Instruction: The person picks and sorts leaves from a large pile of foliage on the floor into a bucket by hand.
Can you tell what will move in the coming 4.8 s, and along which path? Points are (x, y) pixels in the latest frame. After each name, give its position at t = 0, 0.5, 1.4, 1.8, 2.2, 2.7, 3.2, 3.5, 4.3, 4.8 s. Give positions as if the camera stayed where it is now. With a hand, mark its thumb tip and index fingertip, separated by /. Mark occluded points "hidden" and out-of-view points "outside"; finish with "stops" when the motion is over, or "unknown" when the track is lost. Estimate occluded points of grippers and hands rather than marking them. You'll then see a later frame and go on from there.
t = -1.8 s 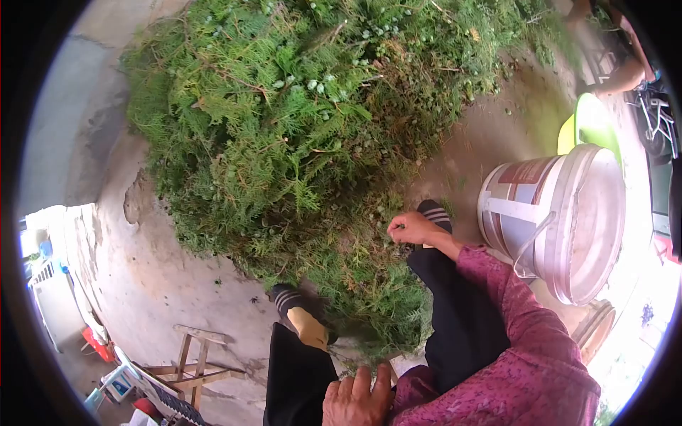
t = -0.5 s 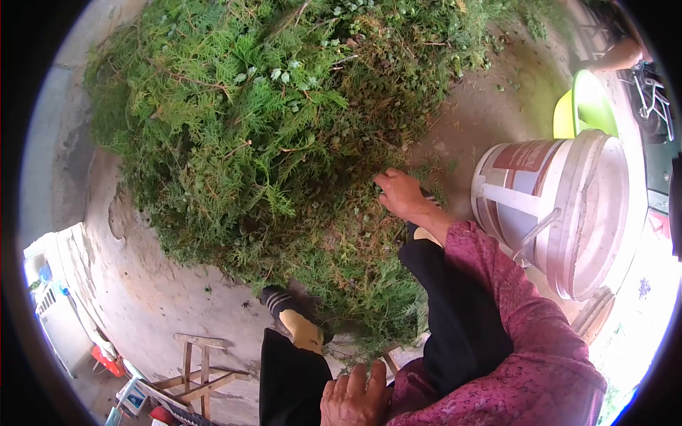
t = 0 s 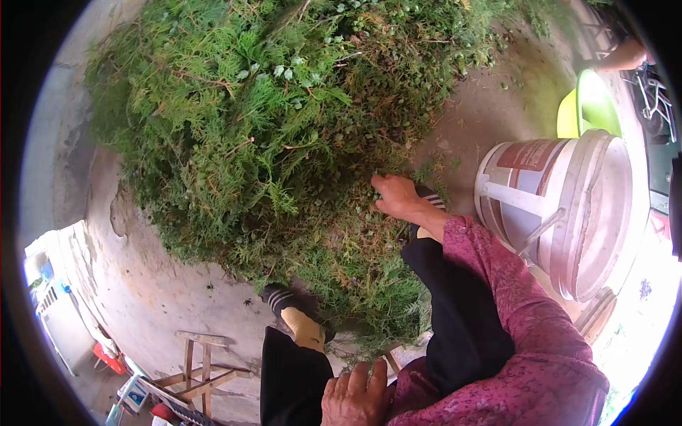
small cypress sprig with green cones: hidden hidden hidden hidden hidden hidden hidden hidden (375, 199) (347, 300)
left hand: (387, 391)/(379, 364) outside/(341, 416) outside outside outside/(351, 417) outside/(364, 407) outside/(374, 406) (371, 425)/(376, 405) (384, 416)/(380, 396) (355, 398)/(335, 380)
right hand: (383, 198)/(376, 184) (391, 220)/(394, 215) (377, 238)/(376, 232) (372, 240)/(371, 234) (359, 211)/(358, 206) (360, 214)/(359, 207) (372, 221)/(376, 217) (368, 222)/(377, 218) (377, 208)/(383, 198) (357, 303)/(356, 295)

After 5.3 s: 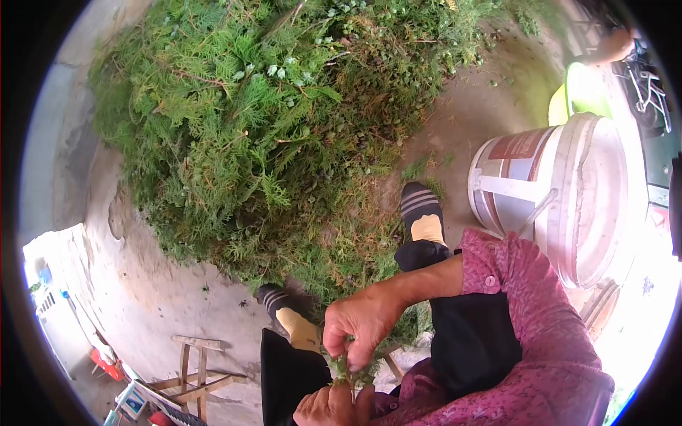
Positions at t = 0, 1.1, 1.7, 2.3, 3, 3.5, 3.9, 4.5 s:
small cypress sprig with green cones: (344, 368) (355, 376) (347, 377) outside outside hidden outside outside
left hand: (364, 388)/(349, 391) (351, 395)/(345, 405) (355, 402)/(349, 404) outside outside unknown
right hand: (358, 368)/(352, 363) (404, 178)/(410, 175) (412, 178)/(419, 172) (389, 292)/(378, 266) outside (603, 248)/(623, 216) unknown

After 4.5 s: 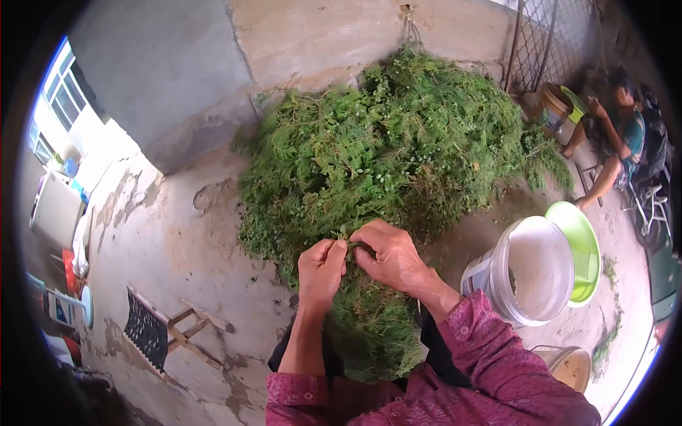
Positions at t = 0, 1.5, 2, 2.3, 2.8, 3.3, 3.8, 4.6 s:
small cypress sprig with green cones: (346, 235) (338, 232) (313, 237) (318, 240) (332, 237) (324, 239) (324, 237) (324, 245)
left hand: (343, 242)/(347, 259) (328, 241)/(333, 245) (294, 238)/(303, 246) (300, 236)/(308, 246) (329, 243)/(331, 248) (310, 239)/(315, 248) (316, 239)/(321, 250) (303, 242)/(308, 251)
right hand: (362, 248)/(358, 239) (340, 250)/(338, 246) (344, 240)/(339, 235) (340, 233)/(337, 233) (341, 250)/(337, 246) (341, 248)/(337, 243) (335, 254)/(331, 247) (348, 234)/(341, 234)

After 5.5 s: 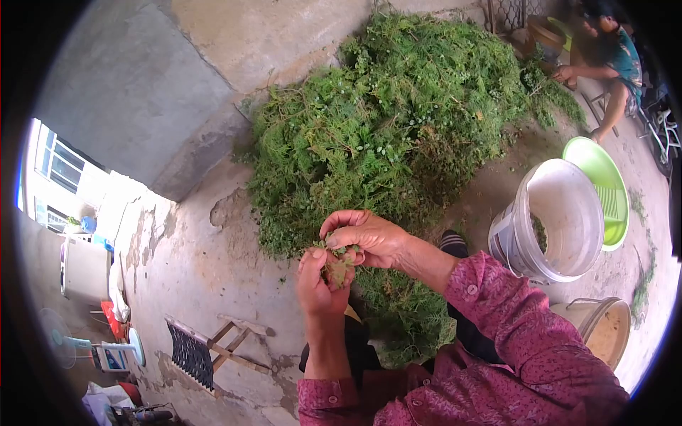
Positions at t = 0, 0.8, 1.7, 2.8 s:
left hand: (318, 246)/(329, 257) (321, 260)/(326, 263) (398, 312)/(393, 291) (385, 291)/(385, 278)
right hand: (328, 238)/(326, 234) (327, 242)/(334, 244) (542, 196)/(548, 184) (444, 179)/(456, 161)

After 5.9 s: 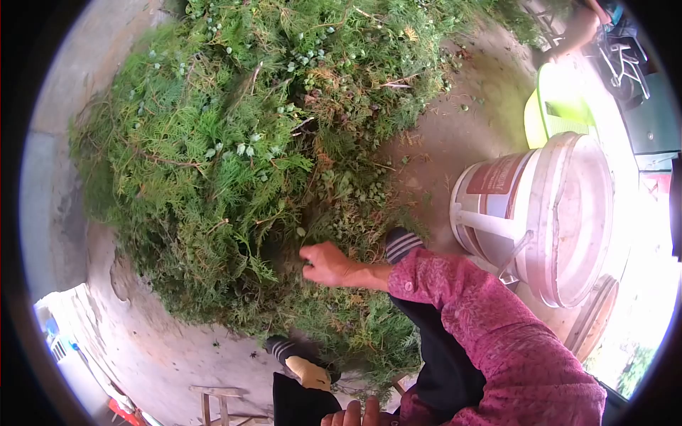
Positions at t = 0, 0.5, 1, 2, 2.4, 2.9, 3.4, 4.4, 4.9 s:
clump of green cypress foliage: (288, 256) (302, 292) (307, 305) hidden hidden hidden hidden hidden hidden
clump of green cypress foliage: hidden hidden (373, 105) (380, 105) (355, 155) (290, 292) hidden hidden hidden
bushy cypress sprig with green cones: hidden hidden (357, 215) (357, 215) (357, 215) (357, 215) (361, 226) (349, 296) outside
right hand: (309, 269)/(314, 267) (325, 289)/(332, 282) (398, 165)/(403, 157) (379, 116)/(402, 105) (362, 187)/(368, 181) (324, 304)/(318, 284) (374, 229)/(374, 220) (356, 297)/(390, 289) unknown

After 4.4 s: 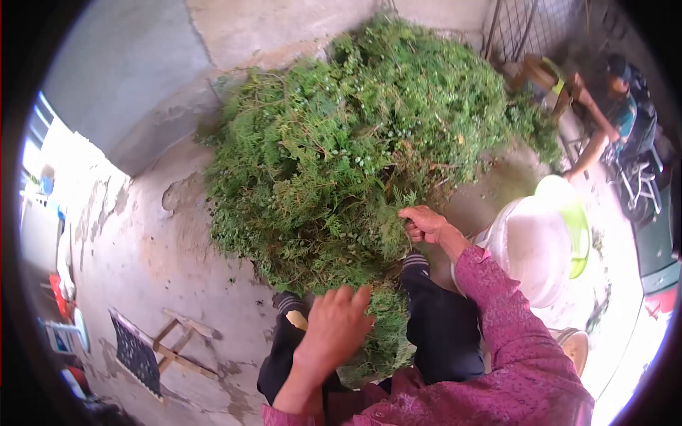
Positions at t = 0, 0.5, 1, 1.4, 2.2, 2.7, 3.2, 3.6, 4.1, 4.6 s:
bushy cypress sprig with green cones: (391, 226) (373, 261) (375, 226) (361, 223) (346, 234) (352, 242) (334, 240) (345, 245) (351, 249) (356, 247)
left hand: (365, 318)/(360, 295) (376, 304)/(352, 246) (376, 252)/(378, 244) (360, 250)/(362, 238) (345, 248)/(346, 243) (357, 252)/(359, 245) (334, 251)/(337, 248) (350, 254)/(351, 249) (355, 252)/(353, 246) (360, 259)/(361, 260)
right hand: (399, 216)/(415, 219) (384, 233)/(396, 256) (399, 221)/(394, 253) (408, 197)/(393, 226) (387, 227)/(378, 220) (383, 232)/(382, 222) (401, 191)/(400, 202) (360, 252)/(363, 233) (372, 238)/(373, 242) (374, 229)/(375, 225)

